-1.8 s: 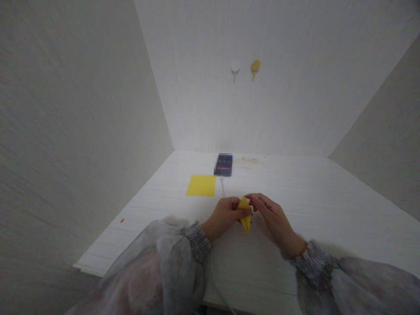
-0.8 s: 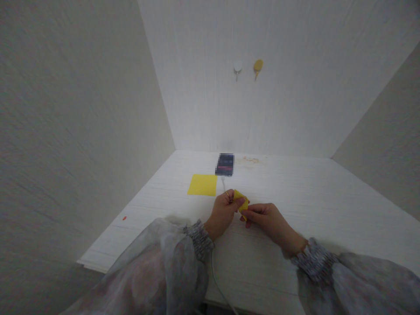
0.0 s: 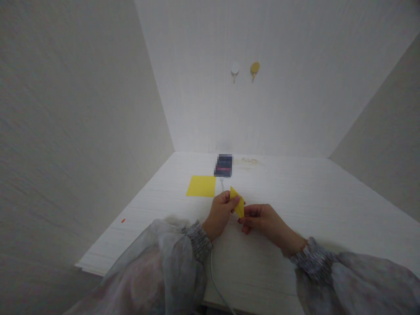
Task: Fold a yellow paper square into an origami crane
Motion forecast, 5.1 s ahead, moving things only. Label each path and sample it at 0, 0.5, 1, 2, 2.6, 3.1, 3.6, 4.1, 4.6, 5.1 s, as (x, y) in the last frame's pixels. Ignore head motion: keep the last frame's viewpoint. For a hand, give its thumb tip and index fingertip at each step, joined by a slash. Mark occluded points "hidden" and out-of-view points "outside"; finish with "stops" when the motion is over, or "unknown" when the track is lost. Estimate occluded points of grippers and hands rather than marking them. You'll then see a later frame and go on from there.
folded yellow origami paper: (238, 203) (243, 210) (248, 212) (245, 210) (244, 208) (250, 207) (248, 208) (246, 206) (244, 207) (248, 215)
left hand: (241, 196)/(242, 202) (247, 205)/(239, 204) (246, 203)/(244, 202) (247, 206)/(237, 197) (242, 201)/(237, 198) (243, 200)/(244, 201) (246, 204)/(240, 197) (244, 202)/(239, 197) (248, 204)/(237, 194) (250, 212)/(238, 200)
right hand: (240, 220)/(239, 220) (246, 210)/(247, 207) (254, 208)/(252, 207) (248, 205)/(249, 208) (252, 205)/(247, 197) (253, 203)/(250, 203) (252, 203)/(252, 195) (252, 201)/(250, 201) (249, 203)/(250, 205) (252, 201)/(252, 209)

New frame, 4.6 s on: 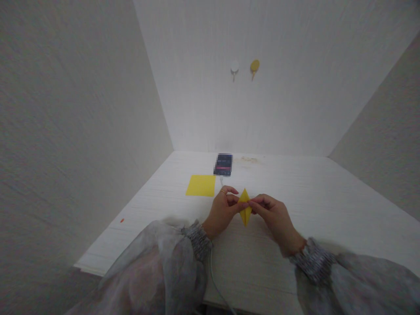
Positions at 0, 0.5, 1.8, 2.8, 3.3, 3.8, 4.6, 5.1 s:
folded yellow origami paper: (245, 207) (248, 215) (249, 221) (245, 203) (240, 196) stops
left hand: (248, 204)/(237, 194) (251, 212)/(238, 200) (253, 217)/(240, 203) (250, 208)/(242, 199) (244, 200)/(235, 193) (242, 198)/(233, 192) (246, 200)/(240, 197) (244, 194)/(247, 192)
right hand: (249, 203)/(250, 205) (253, 201)/(252, 209) (248, 200)/(252, 212) (250, 201)/(251, 209) (242, 209)/(243, 217) (243, 210)/(245, 215) (244, 205)/(247, 205) (250, 207)/(242, 199)

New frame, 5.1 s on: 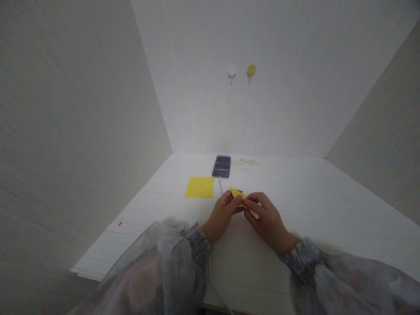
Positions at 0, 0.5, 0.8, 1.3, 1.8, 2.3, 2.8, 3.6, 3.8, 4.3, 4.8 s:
folded yellow origami paper: (239, 198) (239, 208) (239, 208) (247, 212) (243, 205) (244, 206) (244, 204) (243, 213) (242, 215) (244, 223) (244, 226)
left hand: (241, 196)/(244, 194) (239, 200)/(239, 201) (240, 200)/(238, 200) (243, 200)/(241, 203) (247, 211)/(240, 199) (243, 204)/(238, 203) (241, 202)/(234, 197) (244, 204)/(234, 197) (244, 206)/(233, 199) (250, 216)/(236, 204) (251, 219)/(237, 208)
right hand: (247, 208)/(239, 200) (248, 224)/(242, 204) (245, 229)/(240, 206) (250, 206)/(247, 209) (249, 206)/(247, 204) (249, 204)/(248, 204) (248, 202)/(246, 204) (244, 207)/(248, 213) (243, 211)/(249, 216) (251, 204)/(247, 201) (252, 207)/(252, 209)

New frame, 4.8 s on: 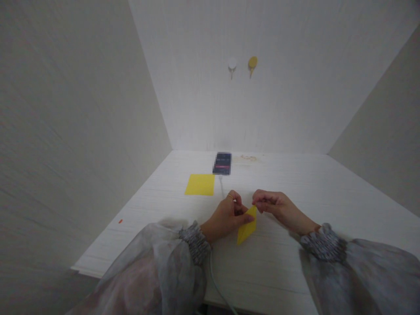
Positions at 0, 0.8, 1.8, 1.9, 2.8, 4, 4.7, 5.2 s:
left hand: (255, 219)/(240, 206) (256, 221)/(240, 206) (254, 223)/(240, 209) (254, 223)/(240, 208) (253, 229)/(238, 207) (248, 219)/(242, 211) (243, 220)/(248, 222) (243, 224)/(245, 224)
right hand: (255, 205)/(256, 208) (258, 202)/(258, 207) (251, 207)/(254, 216) (251, 207)/(256, 216) (252, 204)/(257, 211) (253, 229)/(250, 228) (249, 225)/(250, 225) (249, 219)/(249, 224)

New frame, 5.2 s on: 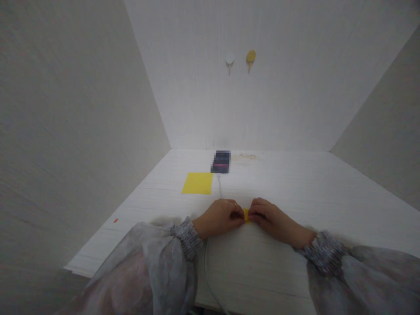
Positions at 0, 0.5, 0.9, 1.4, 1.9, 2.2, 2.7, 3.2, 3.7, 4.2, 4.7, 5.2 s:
folded yellow origami paper: (247, 215) (243, 213) (242, 212) (243, 213) (242, 211) (244, 212) (246, 212) (245, 213) (245, 213) (246, 207) (247, 221) (248, 217)
left hand: (243, 221)/(245, 220) (240, 215)/(241, 216) (239, 212)/(238, 214) (239, 214)/(237, 215) (240, 211)/(236, 213) (239, 212)/(239, 210) (240, 215)/(239, 212) (241, 214)/(238, 211) (241, 208)/(243, 210) (245, 215)/(248, 216) (242, 214)/(251, 213) (244, 220)/(250, 215)
right hand: (250, 215)/(249, 221) (249, 212)/(248, 217) (246, 210)/(247, 216) (247, 211)/(247, 215) (247, 209)/(248, 213) (249, 210)/(250, 211) (255, 212)/(254, 211) (247, 211)/(250, 211) (250, 211)/(253, 213) (251, 215)/(249, 221) (253, 224)/(249, 220) (251, 221)/(245, 224)

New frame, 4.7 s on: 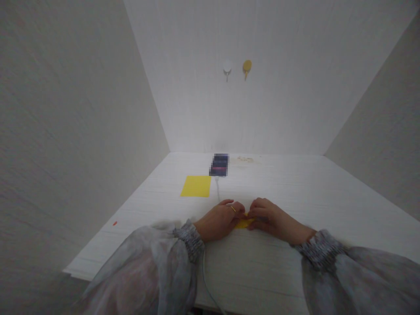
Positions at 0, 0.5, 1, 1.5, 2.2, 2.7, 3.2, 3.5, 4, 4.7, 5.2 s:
left hand: (240, 217)/(248, 216) (242, 223)/(247, 218) (243, 221)/(245, 218) (242, 222)/(241, 218) (243, 223)/(242, 210) (243, 223)/(240, 212) (243, 222)/(241, 216) (246, 222)/(242, 212) (243, 219)/(249, 216) (243, 228)/(247, 229) (241, 229)/(245, 232)
right hand: (250, 227)/(246, 222) (248, 224)/(243, 226) (250, 220)/(244, 223) (249, 216)/(245, 219) (246, 215)/(246, 218) (245, 214)/(246, 217) (248, 214)/(247, 215) (248, 214)/(245, 214) (252, 217)/(249, 217) (250, 218)/(252, 218) (255, 219)/(251, 216)

